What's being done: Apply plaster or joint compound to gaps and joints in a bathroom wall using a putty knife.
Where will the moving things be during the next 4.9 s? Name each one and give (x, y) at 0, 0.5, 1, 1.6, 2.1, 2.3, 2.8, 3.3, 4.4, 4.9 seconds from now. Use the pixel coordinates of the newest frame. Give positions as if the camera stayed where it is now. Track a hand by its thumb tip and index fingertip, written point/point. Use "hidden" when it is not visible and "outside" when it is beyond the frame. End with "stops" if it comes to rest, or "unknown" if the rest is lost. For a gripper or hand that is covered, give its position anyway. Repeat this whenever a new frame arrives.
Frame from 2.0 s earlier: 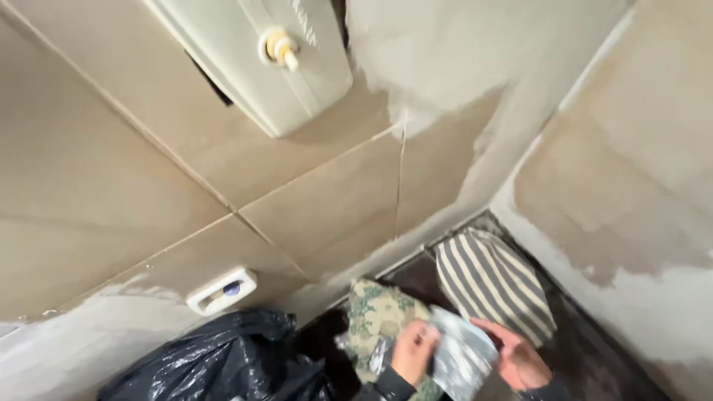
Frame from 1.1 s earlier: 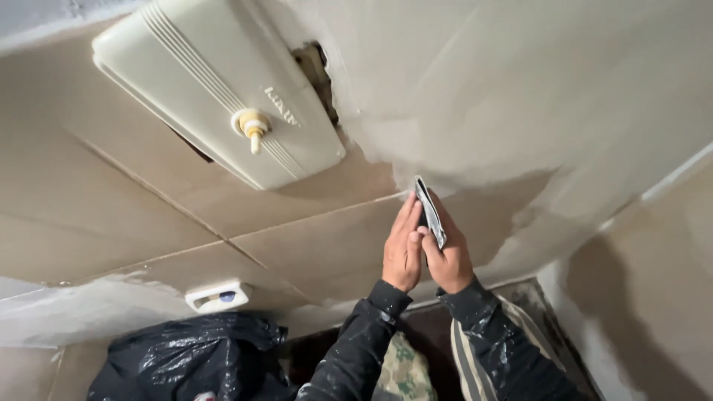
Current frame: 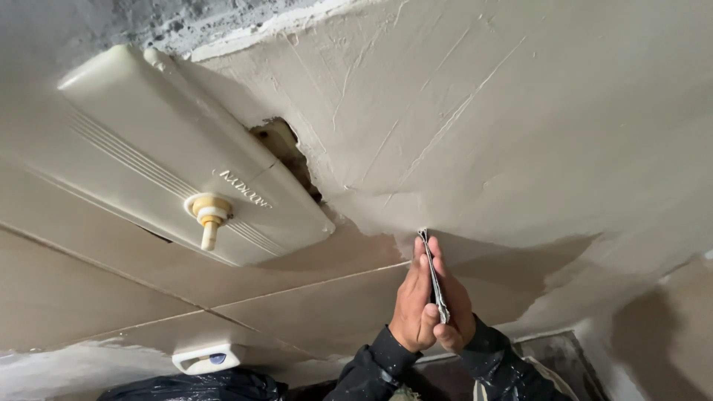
folded gray sandpaper sheet: (435, 277) (435, 267) (444, 247) (453, 177) (485, 64) (478, 84) (457, 206) (456, 124) (486, 74) (446, 208)
left hand: (432, 305)/(423, 253) (432, 298)/(421, 236) (442, 280)/(423, 206) (448, 222)/(419, 125) (464, 127)/outside (456, 146)/(421, 9) (448, 244)/(422, 156) (447, 173)/(408, 59) (467, 136)/(428, 14) (442, 242)/(416, 162)
right hand: (436, 328)/(438, 262) (440, 325)/(438, 239) (453, 314)/(444, 204) (478, 266)/(447, 115) (537, 165)/outside (531, 192)/outside (483, 280)/(449, 145) (493, 210)/(447, 46) (538, 170)/outside (470, 272)/(440, 155)

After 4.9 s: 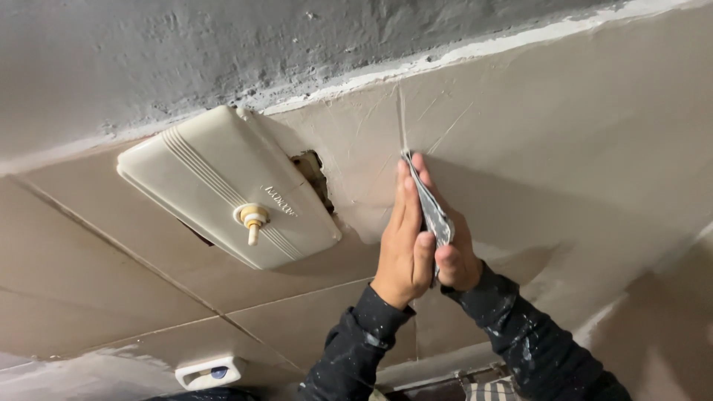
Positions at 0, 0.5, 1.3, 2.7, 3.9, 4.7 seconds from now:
folded gray sandpaper sheet: (430, 207) (430, 258) (436, 274) (441, 187) (440, 133) (446, 219)
left hand: (428, 231)/(408, 176) (428, 278)/(413, 231) (436, 293)/(421, 252) (435, 210)/(415, 143) (429, 160)/(404, 87) (439, 239)/(425, 192)
right hand: (446, 249)/(425, 171) (440, 295)/(427, 235) (446, 308)/(434, 253) (458, 232)/(426, 148) (462, 170)/(421, 81) (461, 259)/(433, 190)

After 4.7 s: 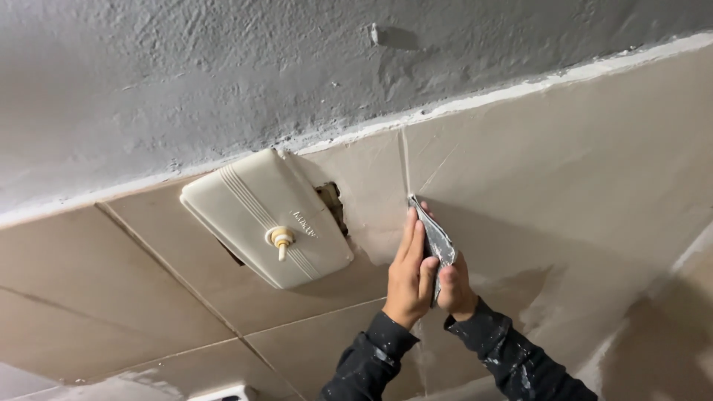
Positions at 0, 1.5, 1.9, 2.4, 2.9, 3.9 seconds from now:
folded gray sandpaper sheet: (436, 237) (427, 273) (424, 285) (433, 333) outside outside
left hand: (431, 255)/(418, 216) (424, 286)/(413, 250) (421, 296)/(410, 260) (430, 344)/(418, 311) outside/(405, 391) outside
right hand: (448, 267)/(424, 215) (436, 298)/(423, 251) (431, 314)/(420, 267) (444, 348)/(432, 321) outside outside

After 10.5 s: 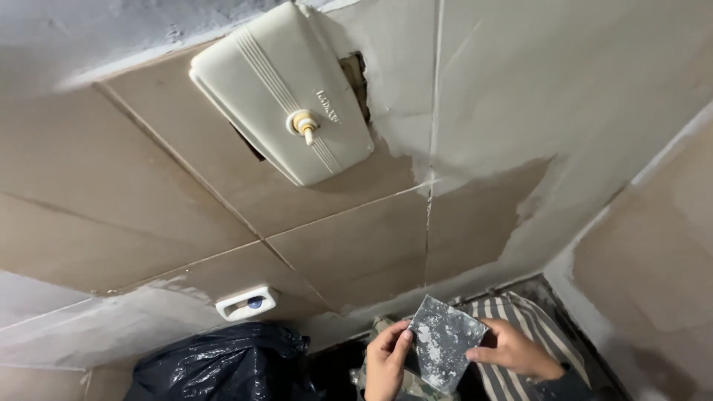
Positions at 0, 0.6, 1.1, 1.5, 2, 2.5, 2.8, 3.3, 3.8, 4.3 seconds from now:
folded gray sandpaper sheet: (444, 342) (436, 336) (436, 347) (413, 344) (421, 360) (443, 354) (450, 348) (442, 369) (439, 315) (444, 312)
left hand: (408, 333)/(411, 323) (433, 362)/(419, 317) (404, 352)/(407, 336) (360, 339)/(377, 332) (393, 341)/(403, 329) (422, 357)/(409, 333) (415, 357)/(413, 334) (422, 340)/(409, 320) (428, 338)/(414, 306) (410, 311)/(419, 309)
right hand: (468, 353)/(455, 331) (448, 330)/(443, 292) (458, 351)/(443, 297) (470, 321)/(456, 316) (453, 335)/(433, 316) (442, 345)/(437, 318) (455, 328)/(447, 303) (459, 342)/(424, 356) (443, 320)/(444, 291) (457, 334)/(454, 313)

